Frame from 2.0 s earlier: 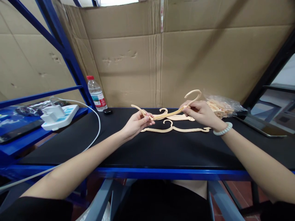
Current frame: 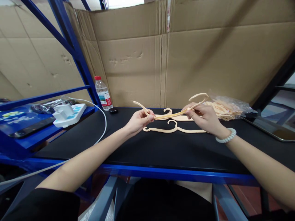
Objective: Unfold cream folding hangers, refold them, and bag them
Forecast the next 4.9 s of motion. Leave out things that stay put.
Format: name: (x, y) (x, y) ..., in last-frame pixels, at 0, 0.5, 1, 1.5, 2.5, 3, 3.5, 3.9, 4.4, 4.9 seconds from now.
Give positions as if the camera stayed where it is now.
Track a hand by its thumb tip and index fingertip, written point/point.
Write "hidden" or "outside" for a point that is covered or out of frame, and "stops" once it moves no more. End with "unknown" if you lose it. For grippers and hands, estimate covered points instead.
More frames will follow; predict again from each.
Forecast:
cream folding hanger: (188, 109) (187, 111) (186, 111) (188, 111) (187, 109) (189, 111) (178, 126) stops
cream hanger end piece: (144, 109) (145, 111) (148, 112) (146, 111) (142, 114) (145, 113) (142, 128) (142, 128) (143, 127) hidden
left hand: (156, 117)/(153, 117) (157, 119)/(153, 119) (159, 124)/(154, 123) (159, 123)/(152, 120) (158, 117)/(154, 117) (146, 111)/(143, 110) (140, 130)/(139, 130) (139, 130)/(139, 130) (145, 132)/(147, 127) (152, 133)/(154, 131)
right hand: (185, 111)/(187, 118) (185, 112)/(185, 119) (184, 113)/(187, 120) (184, 113)/(189, 121) (184, 108)/(187, 116) (185, 109)/(188, 112) (176, 126)/(178, 117) (179, 131)/(175, 121) (198, 135)/(193, 128) (207, 136)/(203, 132)

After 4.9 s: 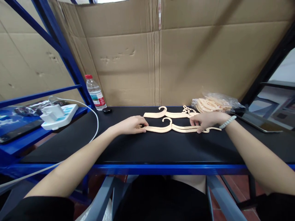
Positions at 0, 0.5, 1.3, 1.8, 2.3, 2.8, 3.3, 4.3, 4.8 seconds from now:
left hand: (147, 131)/(149, 129) (146, 128)/(147, 127) (136, 125)/(140, 123) (136, 122)/(138, 123) (140, 127)/(144, 125) (143, 128)/(142, 127) (142, 128)/(144, 127) (141, 121)/(142, 119) (143, 123)/(145, 121)
right hand: (200, 132)/(196, 128) (198, 130)/(194, 127) (210, 126)/(199, 121) (208, 124)/(202, 122) (210, 126)/(201, 122) (209, 124)/(202, 122) (214, 123)/(209, 125) (197, 109)/(194, 110) (192, 106)/(192, 108)

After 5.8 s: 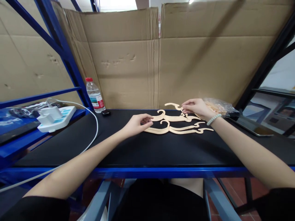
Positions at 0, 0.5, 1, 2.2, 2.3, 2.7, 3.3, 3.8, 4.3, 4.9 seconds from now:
cream folding hanger: (165, 117) (165, 117) (165, 116) (179, 108) (181, 109) (181, 112) (179, 113) (178, 114) (179, 111) (179, 110)
cream hanger end piece: (175, 106) (149, 112) (139, 109) (137, 112) (137, 110) (138, 109) (141, 111) (143, 111) (134, 110) (134, 112)
left hand: (153, 123)/(154, 120) (153, 113)/(154, 115) (145, 110)/(146, 110) (149, 117)/(147, 117) (148, 117)/(146, 117) (147, 118)/(143, 117) (150, 123)/(145, 121) (151, 125)/(145, 122) (149, 120)/(142, 120) (140, 108)/(141, 113)
right hand: (182, 106)/(182, 106) (163, 112)/(161, 114) (171, 120)/(173, 121) (178, 110)/(175, 114) (178, 111)/(174, 115) (177, 114)/(172, 116) (176, 115)/(171, 117) (175, 116)/(171, 119) (174, 113)/(173, 119) (174, 111)/(178, 116)

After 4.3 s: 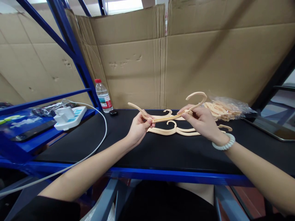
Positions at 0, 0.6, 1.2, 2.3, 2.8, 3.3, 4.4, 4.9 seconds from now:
cream folding hanger: (187, 112) (187, 111) (178, 128) (175, 131) stops
cream hanger end piece: (140, 110) (140, 112) (141, 128) (141, 133) stops
clear plastic bag: (232, 106) (232, 106) (232, 106) (225, 101) (249, 100) (270, 100) (218, 103) (224, 102)
left hand: (155, 120)/(148, 120) (146, 108)/(147, 114) (137, 125)/(137, 126) (137, 123)/(138, 124) (139, 125)/(139, 127) (138, 125)/(139, 126) (140, 128)/(140, 129) (140, 128)/(140, 129)
right hand: (182, 114)/(181, 120) (182, 112)/(186, 117) (176, 123)/(180, 125) (226, 108)/(228, 109) unknown

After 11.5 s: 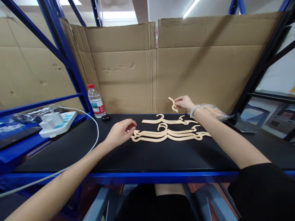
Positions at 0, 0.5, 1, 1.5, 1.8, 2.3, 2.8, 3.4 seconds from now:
cream folding hanger: (163, 120) (163, 120) (163, 120) (163, 120) (163, 120) (164, 120) (163, 116) (176, 113)
cream hanger end piece: (173, 104) (144, 110) (142, 111) (141, 111) (140, 111) stops
clear plastic bag: (210, 113) (183, 124) (185, 122) (213, 104) (212, 109) stops
left hand: (135, 128)/(136, 128) (152, 119)/(149, 118) (149, 120)/(147, 119) (148, 120)/(146, 119) (147, 120)/(146, 118) (146, 118)/(143, 118) (143, 116)/(142, 116) (146, 120)/(143, 118)
right hand: (175, 106)/(173, 104) (154, 110)/(154, 109) (202, 124)/(210, 127) (227, 106)/(229, 108) (229, 95)/(229, 94) (164, 121)/(165, 123) (165, 116)/(167, 116) (172, 115)/(171, 120)

